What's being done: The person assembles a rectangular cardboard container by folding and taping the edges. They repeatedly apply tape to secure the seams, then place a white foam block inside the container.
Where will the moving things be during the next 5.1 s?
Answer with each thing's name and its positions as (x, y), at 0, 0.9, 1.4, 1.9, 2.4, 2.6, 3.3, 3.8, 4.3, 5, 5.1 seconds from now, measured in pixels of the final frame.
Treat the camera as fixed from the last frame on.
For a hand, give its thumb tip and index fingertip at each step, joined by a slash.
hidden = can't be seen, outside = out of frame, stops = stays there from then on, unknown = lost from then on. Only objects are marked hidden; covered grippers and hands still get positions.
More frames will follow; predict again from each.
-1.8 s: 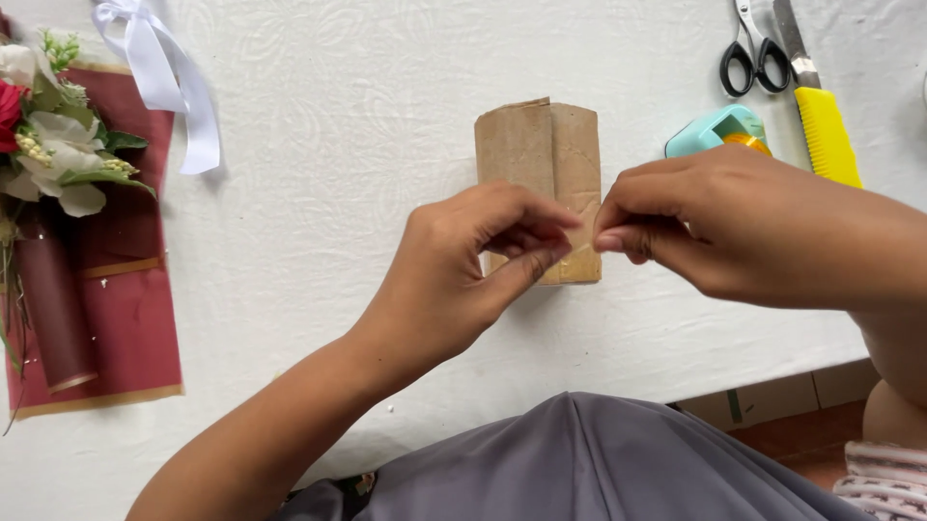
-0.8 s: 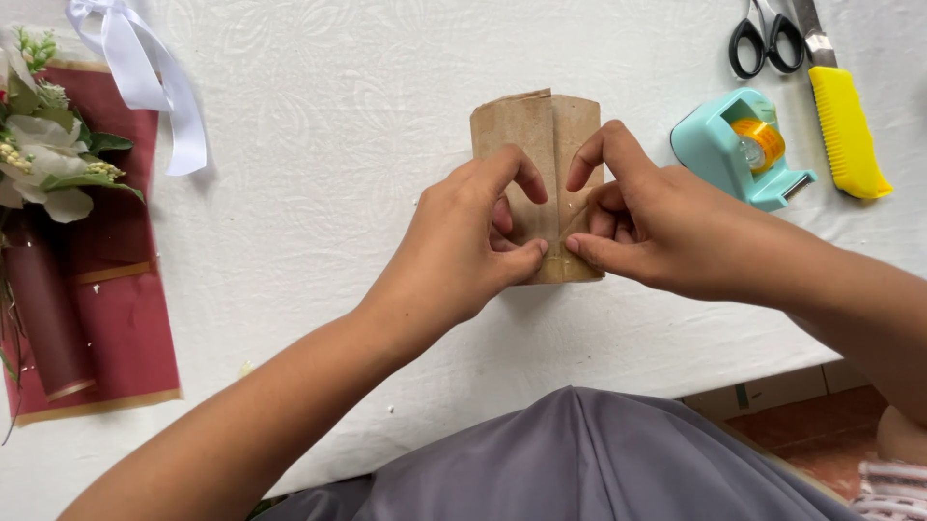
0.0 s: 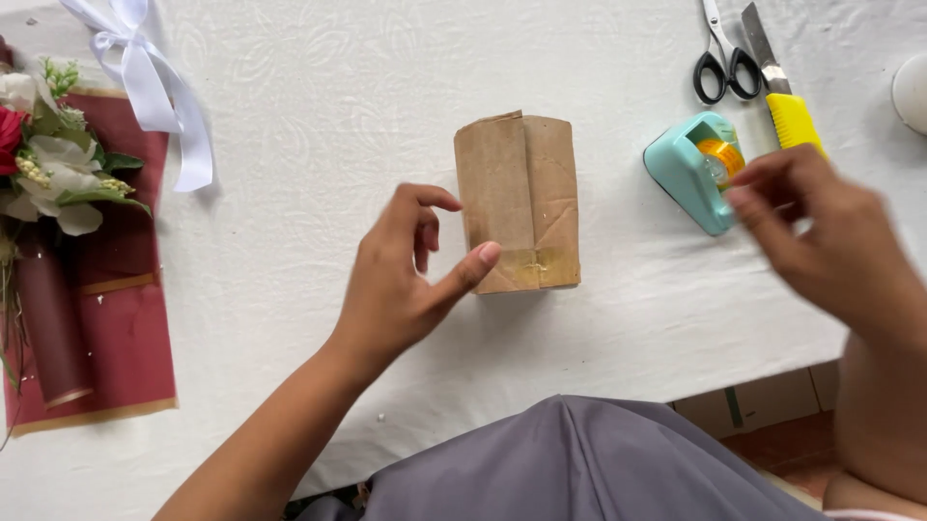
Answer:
brown cardboard container: (519, 203) (519, 203) (519, 203) (519, 203) (519, 203) (519, 203) (516, 201) (520, 201) (521, 207) (512, 180) (506, 179)
left hand: (490, 251)/(452, 216) (491, 288)/(525, 225) (466, 269)/(490, 210) (493, 341)/(491, 300) (502, 275)/(508, 249) (510, 279)/(504, 250) (512, 274)/(501, 247) (519, 270)/(453, 248) (532, 267)/(458, 252) (547, 291)/(446, 169) (509, 272)/(438, 135)
right hand: (734, 203)/(743, 187) (788, 223)/(769, 230) (772, 220)/(766, 226) (690, 294)/(677, 282) (556, 276)/(526, 171) (566, 267)/(533, 175) (558, 262)/(525, 217) (563, 265)/(579, 216) (548, 264)/(602, 210) (580, 208)/(589, 189) (574, 240)/(579, 211)

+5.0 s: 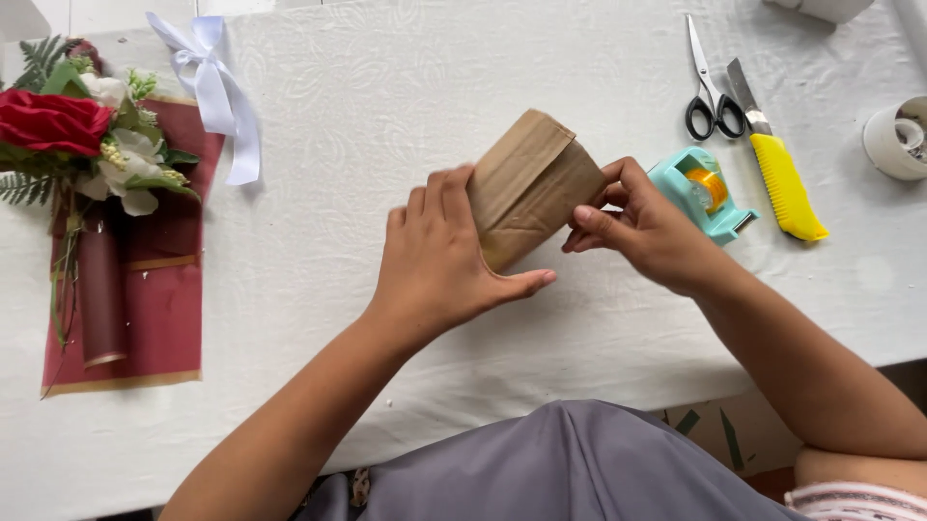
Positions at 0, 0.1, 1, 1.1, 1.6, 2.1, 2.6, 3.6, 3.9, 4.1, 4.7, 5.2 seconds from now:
brown cardboard container: (524, 191) (519, 189) (522, 159) (514, 153) (520, 160) (510, 176) (503, 138) (538, 147) (505, 236) (492, 242) stops
left hand: (551, 281)/(469, 171) (518, 267)/(466, 139) (517, 186)/(469, 118) (520, 188)/(456, 119) (526, 188)/(475, 127) (524, 241)/(495, 106) (474, 111)/(430, 98) (539, 157)/(443, 58) (518, 312)/(549, 156) (530, 304)/(540, 182) (532, 289)/(548, 192) (525, 296)/(554, 197)
right hand: (583, 213)/(591, 198) (577, 235)/(581, 212) (622, 166)/(637, 111) (581, 237)/(579, 186) (567, 200)/(557, 205) (570, 184)/(575, 186) (551, 201)/(544, 173) (577, 174)/(563, 145) (541, 224)/(517, 220) (532, 235)/(515, 228) (545, 285)/(569, 297) (558, 280)/(583, 283)

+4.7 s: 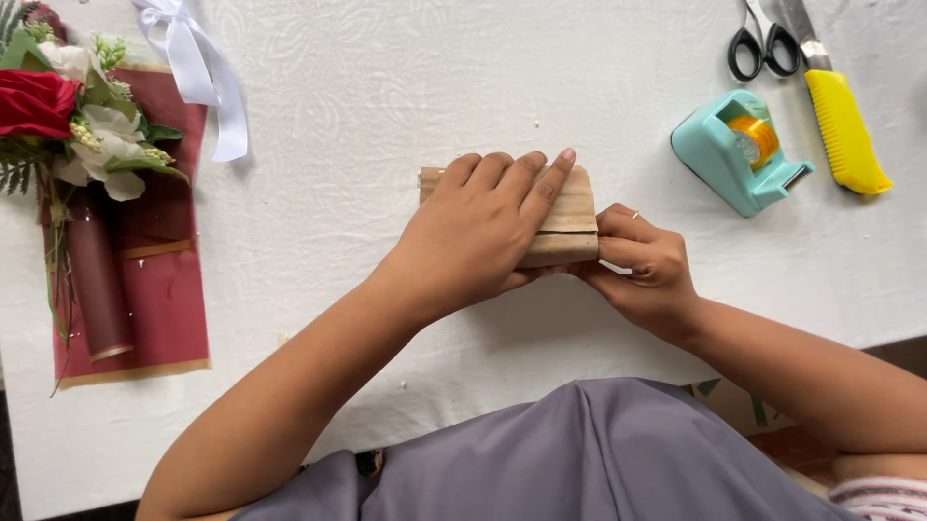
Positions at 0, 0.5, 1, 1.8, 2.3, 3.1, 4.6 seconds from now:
brown cardboard container: (508, 217) (508, 220) (501, 225) (492, 223) (491, 224) (541, 184) (500, 156)
left hand: (550, 265)/(568, 154) (542, 272)/(575, 160) (517, 273)/(550, 165) (511, 274)/(533, 181) (507, 281)/(533, 175) (559, 249)/(458, 122) (513, 178)/(514, 146)
right hand: (565, 260)/(592, 272) (579, 256)/(609, 258) (569, 252)/(561, 237) (563, 225)/(556, 235) (553, 256)/(550, 237) (599, 247)/(608, 139) (653, 102)/(601, 75)

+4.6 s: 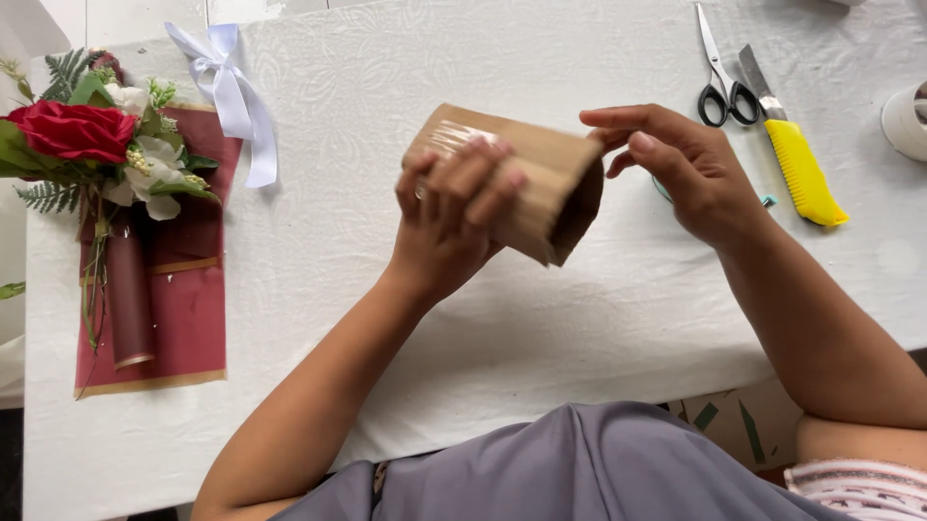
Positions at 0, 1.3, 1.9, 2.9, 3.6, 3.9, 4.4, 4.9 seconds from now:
brown cardboard container: (507, 182) (528, 252) (532, 260) (519, 250) (502, 233) stops
left hand: (517, 202)/(520, 172) (540, 215)/(523, 194) (528, 210)/(530, 200) (506, 315)/(504, 201) (534, 266)/(504, 179) (524, 265)/(505, 179) stops
right hand: (634, 138)/(591, 117) (544, 202)/(543, 210) (540, 196)/(533, 195) (578, 292)/(564, 275) (749, 178)/(756, 179) (762, 185)/(763, 201) (755, 195)/(757, 211) (792, 235)/(798, 246)

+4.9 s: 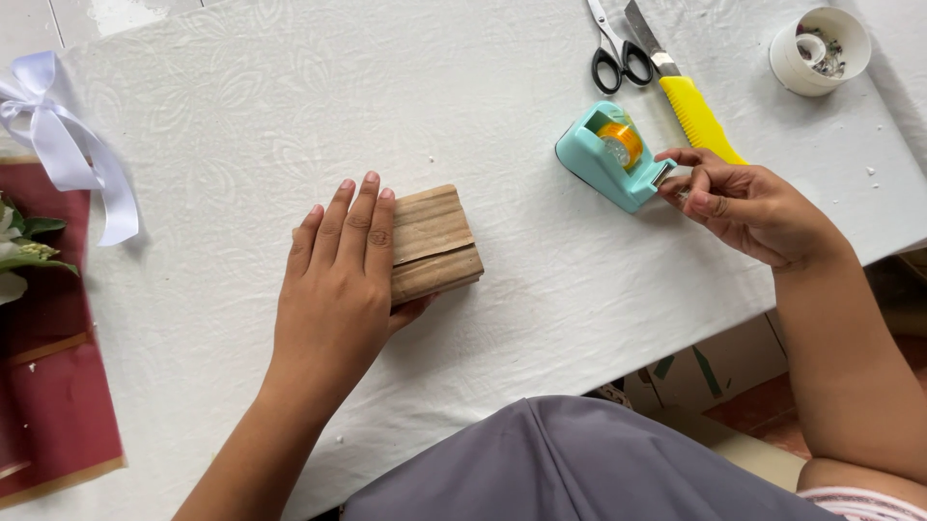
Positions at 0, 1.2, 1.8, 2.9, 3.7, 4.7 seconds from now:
right hand: (693, 201)/(700, 211) (680, 192)/(671, 199) (502, 248)/(550, 246) (467, 255)/(508, 254) (504, 174)/(489, 193) (464, 217)/(476, 241)

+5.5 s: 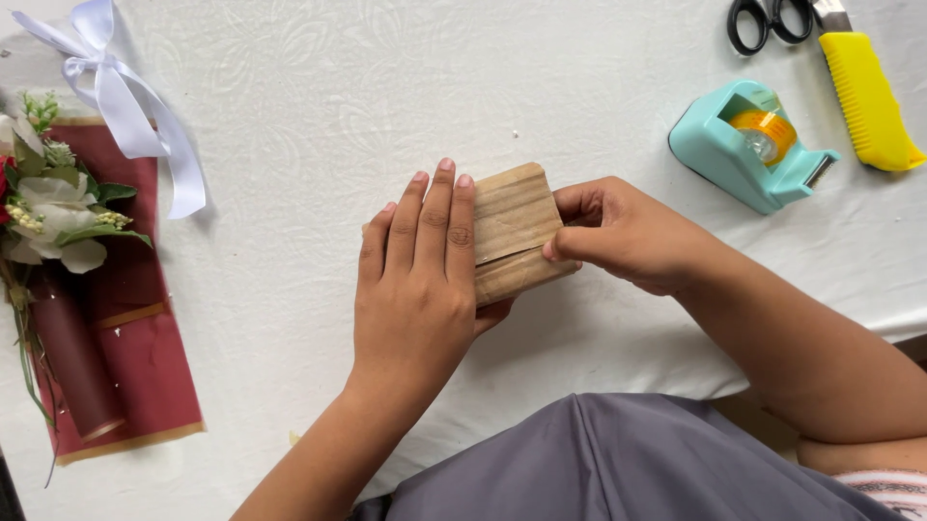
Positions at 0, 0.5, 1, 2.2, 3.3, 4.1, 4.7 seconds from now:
right hand: (551, 249)/(517, 243) (546, 246)/(525, 245) (547, 247)/(542, 255) (580, 246)/(573, 251) (573, 236)/(581, 230) (548, 243)/(569, 274) (566, 220)/(518, 236)

